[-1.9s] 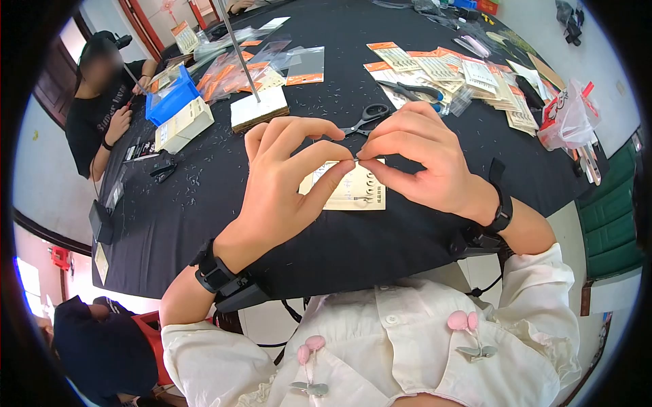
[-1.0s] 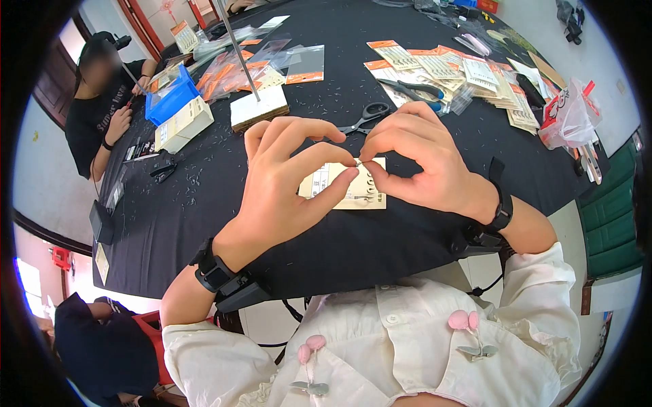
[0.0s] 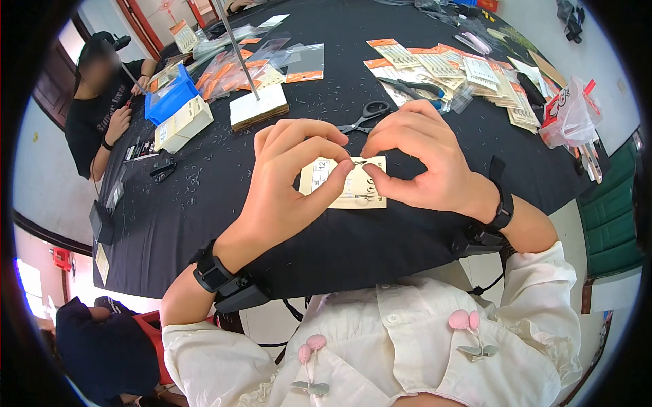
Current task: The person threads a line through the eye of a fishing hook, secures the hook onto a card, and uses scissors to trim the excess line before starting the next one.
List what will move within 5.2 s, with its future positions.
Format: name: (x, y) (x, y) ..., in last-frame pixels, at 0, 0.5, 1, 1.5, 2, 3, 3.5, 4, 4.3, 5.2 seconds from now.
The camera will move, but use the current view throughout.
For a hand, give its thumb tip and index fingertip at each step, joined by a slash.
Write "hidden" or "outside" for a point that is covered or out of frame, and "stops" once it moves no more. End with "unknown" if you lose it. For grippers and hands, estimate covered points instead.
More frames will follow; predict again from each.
cream hook card: (346, 183) (346, 183) (346, 183) (346, 183) (345, 183) (342, 167) (336, 154) (330, 140) (329, 130) (345, 169)
fishing hook with line: (360, 163) (361, 168) (360, 166) (347, 164) (351, 177) (354, 177) (350, 168) (351, 153) (354, 142) (351, 203)
left hand: (336, 168)/(338, 162) (338, 178)/(340, 170) (339, 177)/(341, 170) (328, 169)/(325, 164) (333, 188)/(331, 181) (332, 184)/(335, 174) (323, 173)/(322, 168) (306, 155)/(301, 151) (284, 136)/(280, 130) (300, 132)/(299, 129)
right hand: (373, 167)/(377, 158) (375, 169)/(377, 161) (376, 168)/(377, 159) (375, 197)/(370, 149) (383, 205)/(371, 160) (374, 193)/(346, 144) (376, 184)/(355, 134) (377, 172)/(366, 118) (379, 166)/(372, 108) (372, 168)/(364, 114)

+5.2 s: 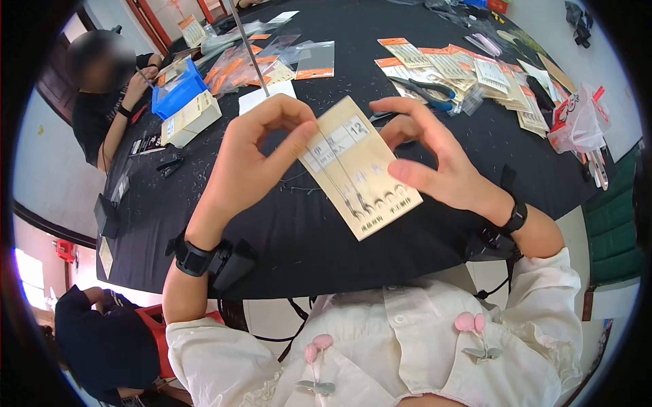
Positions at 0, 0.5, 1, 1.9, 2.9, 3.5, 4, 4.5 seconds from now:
cream hook card: (359, 169) (371, 201) (365, 201) (370, 200) (379, 143) (395, 169) (396, 220) (401, 232)
fishing hook with line: (363, 203) (375, 230) (370, 229) (375, 227) (364, 165) (391, 193) (407, 245) (414, 253)
fishing hook with line: (300, 186) (300, 186) (300, 186) (300, 186) (300, 186) (300, 186) (300, 186) (331, 182)
left hand: (313, 130)/(311, 126) (340, 159)/(336, 157) (332, 152)/(329, 153) (342, 158)/(346, 161) (358, 187)/(357, 185) (323, 147)/(323, 153) (291, 170)/(288, 167) (298, 186)/(298, 179)
right hand: (384, 169)/(378, 114) (377, 168)/(357, 163) (375, 170)/(355, 167) (379, 167)/(362, 163) (401, 118)/(393, 110) (406, 120)/(396, 118) (386, 189)/(382, 182) (377, 186)/(381, 187)

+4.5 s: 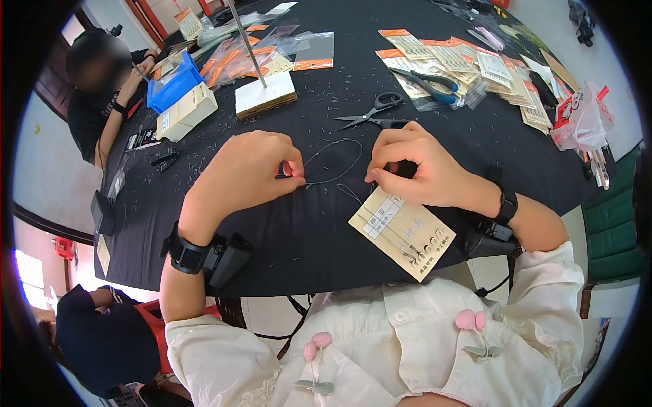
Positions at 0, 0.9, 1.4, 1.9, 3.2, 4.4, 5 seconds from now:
fishing hook with line: (330, 177) (346, 154) (359, 161) (362, 156) (346, 133) (327, 134) (327, 129)
blue-handled pliers: (428, 83) (428, 83) (428, 83) (428, 83) (422, 78) (368, 136) (369, 130)
left hand: (296, 181)/(295, 173) (340, 166)/(337, 166) (349, 152)/(344, 138) (350, 157)/(344, 144) (341, 142)/(344, 142) (321, 130)/(330, 126) (320, 126)/(329, 127)
right hand: (378, 181)/(381, 182) (378, 176)/(377, 173) (373, 188)/(377, 180) (375, 167)/(379, 165) (431, 84)/(438, 81) (394, 170)/(407, 156) (391, 163)/(404, 151)

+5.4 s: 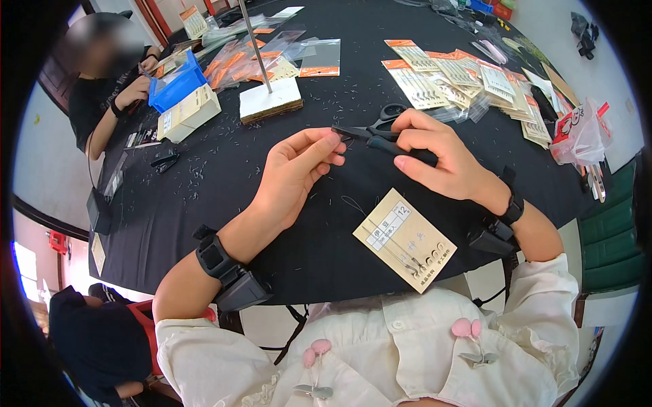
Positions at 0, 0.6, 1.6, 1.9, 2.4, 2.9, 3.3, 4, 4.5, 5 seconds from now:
right hand: (399, 166)/(409, 159) (401, 161)/(408, 158) (399, 164)/(407, 160) (399, 163)/(406, 157) (398, 164)/(404, 154) (399, 165)/(406, 160) (398, 165)/(405, 160) (397, 168)/(404, 162) (396, 165)/(403, 168) (397, 161)/(398, 174)

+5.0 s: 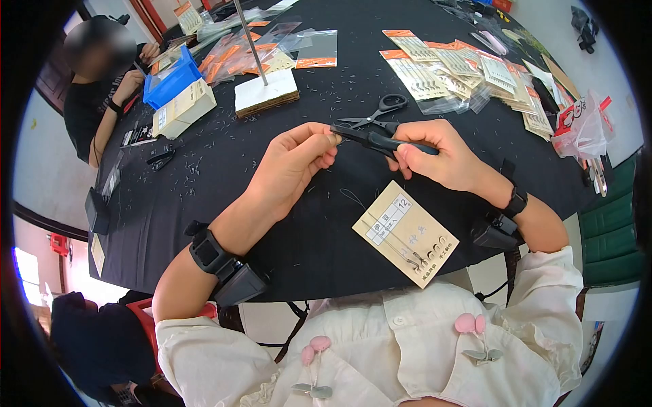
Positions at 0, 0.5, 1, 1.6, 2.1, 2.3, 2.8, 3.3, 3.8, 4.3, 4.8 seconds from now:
blue-handled pliers: (381, 141) (378, 139) (428, 87) (432, 94) stops
black scissors: (378, 118) (378, 118) (378, 118) (388, 115) (376, 133) (372, 135) (373, 135) (373, 136) (373, 135) (374, 135) (381, 123)
right hand: (397, 153)/(398, 166) (397, 156)/(399, 160) (431, 101)/(441, 97) (408, 134)/(409, 105) (396, 161)/(396, 126) (396, 160)/(399, 128) (394, 157)/(401, 130) (394, 156)/(402, 132) (394, 156)/(402, 132) (396, 155)/(404, 133) (398, 146)/(407, 130)

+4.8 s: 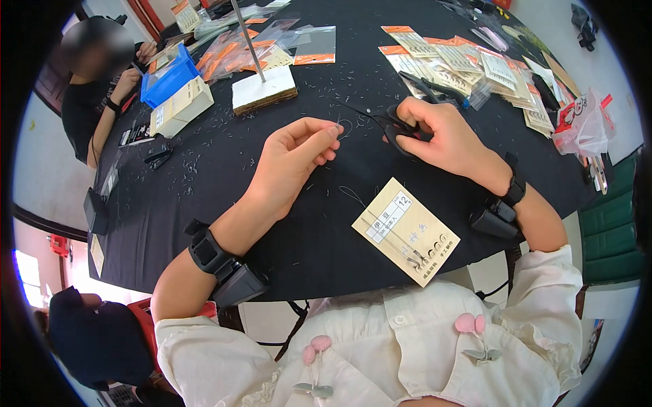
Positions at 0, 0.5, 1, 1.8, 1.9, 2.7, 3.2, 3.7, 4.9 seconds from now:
fishing hook with line: (342, 126) (339, 127) (339, 128) (341, 127) (340, 127) (338, 127) (338, 126) (339, 126) (316, 148)
black scissors: (380, 118) (377, 129) (375, 130) (386, 120) (382, 123) (376, 127) (384, 113) (382, 116) (382, 120)
left hand: (333, 130)/(340, 129) (329, 127)/(336, 127) (329, 129)/(334, 128) (327, 125)/(334, 125) (325, 125)/(333, 124) (323, 125)/(331, 124) (320, 122)/(328, 123) (318, 122)/(325, 128) (272, 95)/(275, 103)

